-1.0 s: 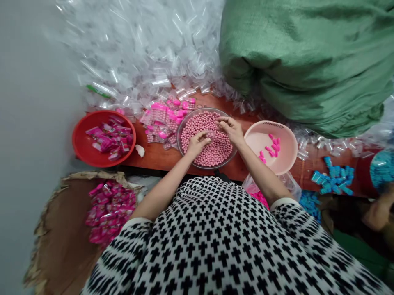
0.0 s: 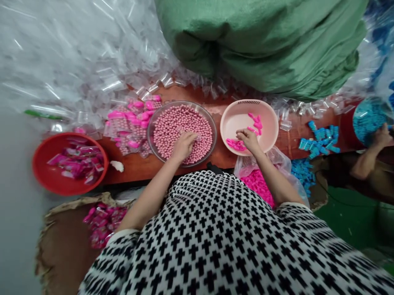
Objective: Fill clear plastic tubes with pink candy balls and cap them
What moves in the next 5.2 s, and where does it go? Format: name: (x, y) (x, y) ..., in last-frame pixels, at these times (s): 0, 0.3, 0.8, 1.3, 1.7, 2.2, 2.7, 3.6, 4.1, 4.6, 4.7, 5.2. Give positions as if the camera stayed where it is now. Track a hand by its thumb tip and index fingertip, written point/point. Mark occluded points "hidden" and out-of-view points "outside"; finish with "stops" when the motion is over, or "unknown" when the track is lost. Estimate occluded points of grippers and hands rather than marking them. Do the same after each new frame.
clear plastic tube: (195, 137) (195, 134) (201, 132) (195, 134) (190, 132) (199, 132) (187, 130) (171, 133) (170, 135) (172, 138) (172, 138) (176, 145)
pink plastic cap: hidden hidden hidden hidden (223, 125) (225, 137) (208, 124) (186, 133) (173, 122) (176, 132) (176, 133) (179, 143)
left hand: (193, 140)/(199, 135) (197, 138)/(198, 138) (201, 133)/(205, 132) (198, 133)/(199, 128) (187, 131)/(194, 126) (199, 135)/(202, 134) (190, 133)/(192, 128) (172, 136)/(176, 127) (169, 138)/(174, 128) (177, 138)/(181, 130) (178, 139)/(181, 131) (181, 144)/(186, 143)
right hand: (238, 134)/(237, 133) (242, 133)/(240, 133) (250, 137)/(248, 136) (242, 144)/(240, 143) (222, 130)/(222, 124) (223, 142)/(224, 136) (207, 129)/(208, 123) (190, 137)/(180, 131) (173, 129)/(170, 119) (174, 137)/(178, 133) (175, 140)/(179, 136) (179, 148)/(180, 144)

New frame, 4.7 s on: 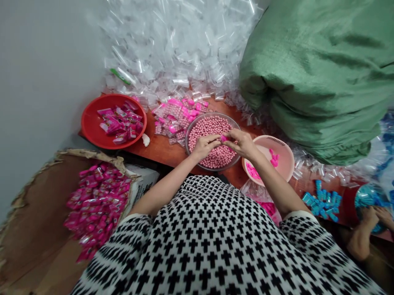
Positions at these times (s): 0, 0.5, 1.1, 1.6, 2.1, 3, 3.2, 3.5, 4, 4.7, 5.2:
clear plastic tube: (217, 140) (218, 147) (212, 138) (208, 152) hidden hidden hidden hidden hidden hidden hidden
pink plastic cap: (223, 138) (224, 147) (220, 136) (214, 150) hidden hidden hidden hidden hidden hidden hidden
clear plastic tube: hidden hidden hidden hidden hidden (213, 138) (219, 139) (221, 141) (221, 146) (230, 146) (228, 147)
pink plastic cap: hidden hidden hidden hidden hidden hidden hidden hidden hidden (270, 164) (240, 147)
left hand: (221, 144)/(223, 139) (222, 148)/(225, 150) (216, 140)/(219, 135) (210, 153)/(212, 149) unknown
right hand: (222, 143)/(223, 141) (224, 150)/(222, 147) (232, 137)/(225, 131) (212, 146)/(211, 149) (212, 140)/(216, 137) (211, 143)/(214, 138) (222, 143)/(220, 135) (222, 145)/(219, 139) (228, 152)/(225, 142) (266, 163)/(269, 166) (242, 151)/(241, 145)

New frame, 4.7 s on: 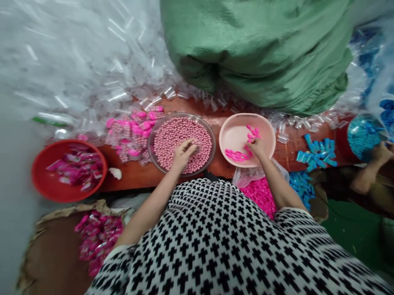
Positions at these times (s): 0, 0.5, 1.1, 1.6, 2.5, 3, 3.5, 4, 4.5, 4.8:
clear plastic tube: (194, 146) (192, 148) (167, 149) (172, 151) (173, 152) (161, 143) (97, 129) hidden hidden hidden
pink plastic cap: (250, 141) (198, 146) (175, 134) (172, 146) (177, 148) (163, 137) (96, 121) hidden hidden hidden
clear plastic tube: hidden hidden hidden hidden hidden hidden hidden (155, 83) (152, 120) (148, 127)
left hand: (196, 145)/(195, 139) (196, 152)/(198, 144) (169, 152)/(172, 144) (177, 152)/(180, 153) (174, 154)/(179, 151) (163, 141)/(166, 139) (105, 129)/(109, 125) (105, 124)/(103, 117) (158, 128)/(143, 109) (142, 128)/(147, 120)
right hand: (246, 142)/(249, 143) (200, 151)/(200, 142) (176, 146)/(176, 138) (172, 155)/(182, 151) (176, 156)/(170, 143) (165, 151)/(158, 132) (154, 93)/(149, 76) (156, 81)/(153, 79) (152, 118)/(155, 116) (152, 128)/(158, 126)

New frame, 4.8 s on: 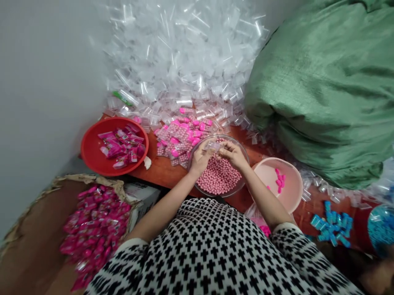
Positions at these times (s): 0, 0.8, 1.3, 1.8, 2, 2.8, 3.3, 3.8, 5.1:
clear plastic tube: (214, 147) (207, 144) (196, 143) (208, 152) (217, 159) (213, 162) (219, 162) (225, 176) (233, 178)
pink plastic cap: hidden hidden hidden hidden hidden hidden hidden (260, 191) (241, 177)
left hand: (214, 147)/(213, 139) (210, 149)/(206, 138) (203, 143)/(197, 141) (199, 143)/(209, 145) (207, 151)/(219, 151) (209, 163)/(211, 159) (218, 162)/(215, 161) (231, 179)/(228, 170) (238, 180)/(239, 174)
right hand: (220, 150)/(219, 147) (209, 145)/(216, 152) (214, 132)/(209, 125) (208, 156)/(215, 155) (215, 166)/(218, 154) (213, 168)/(215, 155) (216, 167)/(220, 153) (262, 185)/(260, 182) (242, 183)/(238, 172)

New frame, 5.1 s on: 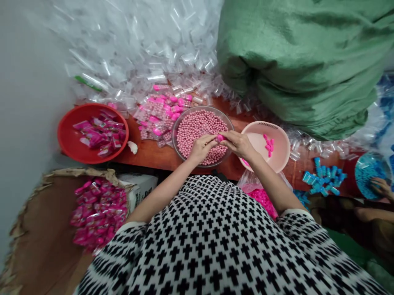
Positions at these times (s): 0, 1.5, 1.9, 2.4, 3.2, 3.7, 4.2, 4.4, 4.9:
clear plastic tube: (214, 141) (193, 138) (148, 103) hidden hidden hidden hidden hidden hidden
pink plastic cap: (220, 138) (199, 135) (149, 97) hidden hidden hidden hidden hidden hidden
clear plastic tube: hidden hidden (210, 128) (202, 126) (213, 142) (216, 139) (225, 140) (228, 137) (211, 140)
pink plastic cap: hidden hidden hidden hidden hidden hidden (252, 138) (237, 138) (219, 141)
left hand: (218, 142)/(220, 138) (196, 136)/(199, 133) (161, 100)/(157, 97) (200, 131)/(201, 123) (211, 143)/(209, 140) (219, 140)/(216, 136) (229, 142)/(227, 139) (229, 139)/(227, 137) (214, 143)/(214, 138)
right hand: (221, 142)/(218, 134) (198, 129)/(194, 135) (210, 127)/(209, 125) (205, 128)/(208, 126) (215, 148)/(215, 146) unknown

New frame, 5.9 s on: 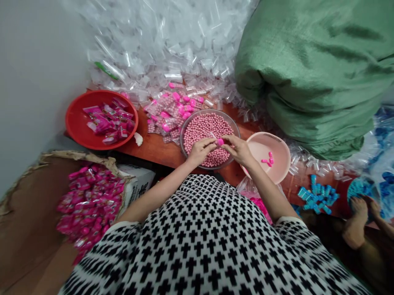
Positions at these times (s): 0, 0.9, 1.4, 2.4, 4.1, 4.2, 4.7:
clear plastic tube: (214, 143) (208, 133) (210, 144) hidden hidden hidden hidden
pink plastic cap: (220, 142) (218, 131) (216, 142) hidden hidden hidden hidden
clear plastic tube: hidden hidden hidden (206, 133) (220, 140) (221, 138) (241, 146)
pink plastic cap: hidden hidden hidden hidden hidden (271, 155) (249, 149)
left hand: (216, 146)/(219, 142) (214, 135)/(215, 131) (211, 143)/(214, 141) (200, 131)/(201, 123) (224, 142)/(220, 137) (225, 141)/(222, 137) (242, 146)/(239, 144)
right hand: (221, 145)/(218, 139) (236, 141)/(228, 134) (215, 141)/(212, 142) (209, 137)/(211, 134) unknown

